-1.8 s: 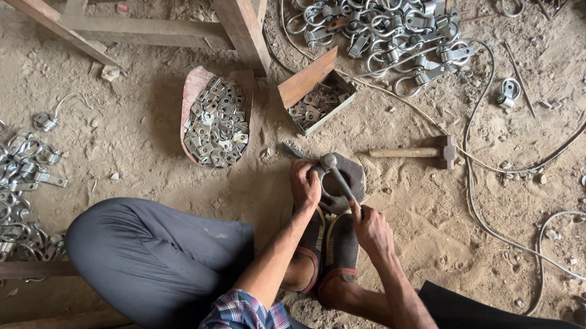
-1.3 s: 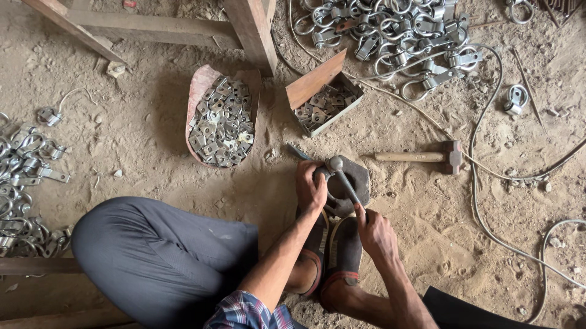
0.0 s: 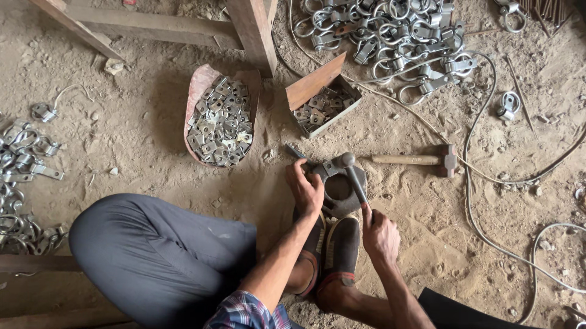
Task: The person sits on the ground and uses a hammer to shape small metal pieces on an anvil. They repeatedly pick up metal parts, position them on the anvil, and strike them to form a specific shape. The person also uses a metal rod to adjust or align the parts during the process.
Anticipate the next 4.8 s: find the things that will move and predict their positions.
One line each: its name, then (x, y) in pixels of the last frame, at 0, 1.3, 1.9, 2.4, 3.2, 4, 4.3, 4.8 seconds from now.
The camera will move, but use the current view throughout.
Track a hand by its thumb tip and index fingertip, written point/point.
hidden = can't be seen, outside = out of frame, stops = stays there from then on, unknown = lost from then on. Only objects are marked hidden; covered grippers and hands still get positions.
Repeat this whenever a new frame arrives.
ball-peen hammer with steel handle: (355, 182) (355, 183) (356, 184) (367, 167) (362, 178) stops
left hand: (310, 176)/(305, 162) (333, 171)/(316, 156) (335, 180)/(322, 159) (309, 172)/(304, 152) (326, 177)/(310, 152) (330, 176)/(323, 157) stops
right hand: (365, 206)/(368, 228) (364, 207)/(363, 228) (363, 204)/(364, 224) (373, 195)/(371, 212) (375, 199)/(375, 223) (372, 198)/(372, 223) stops

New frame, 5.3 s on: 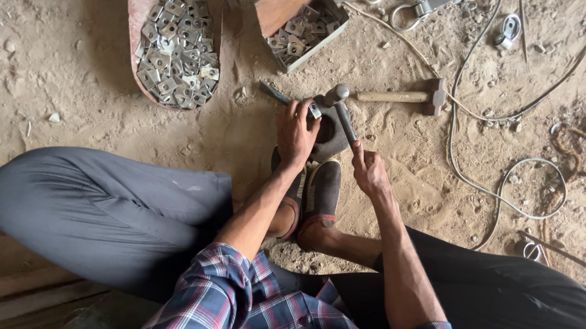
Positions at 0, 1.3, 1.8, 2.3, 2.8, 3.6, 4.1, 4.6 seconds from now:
ball-peen hammer with steel handle: (346, 121) (338, 121) (342, 121) (340, 122) (338, 123) (334, 125) (341, 127) (341, 125)
left hand: (320, 118)/(308, 98) (315, 116)/(295, 102) (310, 119)/(307, 99) (318, 122)/(301, 92) (310, 122)/(296, 89) (300, 118)/(289, 89) (319, 118)/(301, 90) (315, 116)/(302, 92)
right hand: (358, 145)/(361, 171) (351, 144)/(351, 171) (356, 143)/(356, 172) (355, 145)/(355, 173) (352, 145)/(353, 172) (347, 146)/(346, 168) (352, 150)/(350, 175) (352, 148)/(349, 174)

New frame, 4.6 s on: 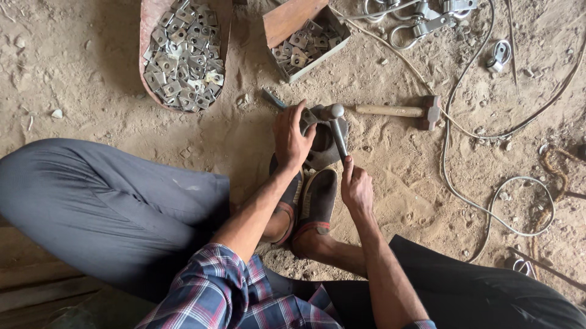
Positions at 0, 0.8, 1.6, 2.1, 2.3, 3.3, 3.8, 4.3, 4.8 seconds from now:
ball-peen hammer with steel handle: (339, 135) (338, 136) (339, 134) (338, 134) (341, 127) (347, 122) (326, 135) (345, 123) (330, 134)
left hand: (315, 126)/(303, 102) (319, 127)/(300, 108) (309, 131)/(301, 104) (313, 129)/(299, 99) (309, 131)/(295, 95) (296, 128)/(279, 97) (298, 128)/(281, 97) (310, 130)/(295, 96) (304, 127)/(284, 94)
right hand: (349, 158)/(345, 184) (350, 159)/(346, 185) (350, 158)/(346, 183) (349, 156)/(347, 183) (353, 153)/(350, 177) (359, 151)/(353, 172) (337, 157)/(342, 175) (357, 151)/(347, 172) (339, 158)/(339, 172)

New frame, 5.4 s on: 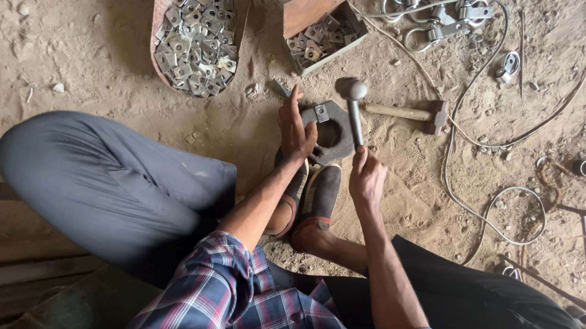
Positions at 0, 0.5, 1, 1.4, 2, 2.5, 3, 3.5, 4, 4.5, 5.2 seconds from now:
ball-peen hammer with steel handle: (356, 119) (336, 127) (348, 124) (337, 128) (337, 131) (347, 136) (345, 137) (345, 138) (360, 139) (354, 140) (345, 147)
small shiny metal plate with hole: (321, 113) (321, 113) (321, 113) (321, 112) (319, 109) (318, 107) (316, 110) (319, 116) (334, 121) (343, 126) (359, 136)
left hand: (308, 123)/(294, 87) (321, 126)/(304, 90) (308, 117)/(297, 86) (306, 118)/(299, 86) (303, 117)/(298, 86) (314, 114)/(305, 90) (316, 121)/(308, 91) (318, 121)/(313, 107) (321, 116)/(325, 112) (301, 99)/(300, 95) (331, 133)/(331, 120)
right hand: (362, 148)/(354, 164) (348, 150)/(347, 175) (360, 148)/(355, 163) (349, 148)/(349, 171) (347, 154)/(348, 174) (356, 158)/(353, 177) (353, 160)/(349, 178) (353, 163)/(347, 179) (375, 168)/(368, 184) (367, 171)/(365, 188) (358, 173)/(377, 156)

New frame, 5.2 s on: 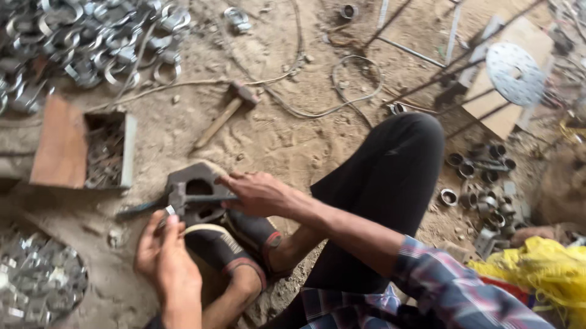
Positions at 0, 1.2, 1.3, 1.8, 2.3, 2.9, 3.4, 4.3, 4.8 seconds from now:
ball-peen hammer with steel handle: (203, 198) (180, 224) stops
small shiny metal plate with hole: (170, 212) (163, 233) (154, 235) (117, 250) (140, 227) (164, 226) (175, 222) (178, 221) (181, 221)
small dull grey metal plate: hidden hidden hidden (61, 173) (120, 174) (176, 204) (178, 205) (183, 205) (185, 205)
left hand: (170, 219)/(159, 212) (162, 235)/(161, 231) (156, 238)/(156, 233) (126, 250)/(110, 248) (143, 239)/(144, 233) (164, 236)/(164, 232) (176, 231)/(177, 229) stops
right hand: (225, 206)/(219, 180) (177, 197)/(169, 195) (145, 184)/(137, 182) (69, 173)/(60, 162) (124, 180)/(120, 170) (172, 207)/(178, 188) (175, 209)/(175, 197) (181, 201)/(182, 195) (179, 205)/(182, 195)

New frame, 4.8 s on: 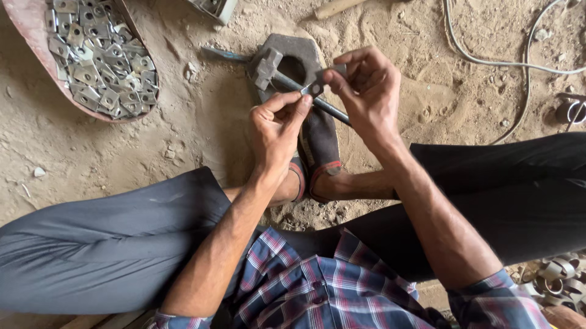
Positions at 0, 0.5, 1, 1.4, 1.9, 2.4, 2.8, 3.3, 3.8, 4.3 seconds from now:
small shiny metal plate with hole: (313, 90) (313, 88) (312, 92) (311, 90) (299, 89) (279, 81) (281, 83) (282, 89) (291, 90) (275, 82)
small dull grey metal plate: (332, 74) (329, 71) (323, 79) (332, 73) (319, 77) (307, 139) (317, 92) (315, 82) (308, 84) (295, 92)
left hand: (306, 101)/(307, 98) (305, 100)/(307, 97) (306, 103)/(307, 97) (306, 101)/(306, 98) (292, 96)/(292, 97) (274, 89)/(278, 91) (273, 85)/(276, 86) (282, 88)/(283, 73) (289, 88)/(291, 83) (267, 84)/(270, 76)
right hand: (328, 71)/(336, 61) (325, 69)/(336, 57) (323, 74)/(331, 66) (327, 70)/(338, 59) (313, 77)/(325, 66) (295, 145)/(276, 131) (311, 85)/(303, 78) (317, 86)/(317, 62) (306, 85)/(302, 66) (303, 93)/(298, 82)

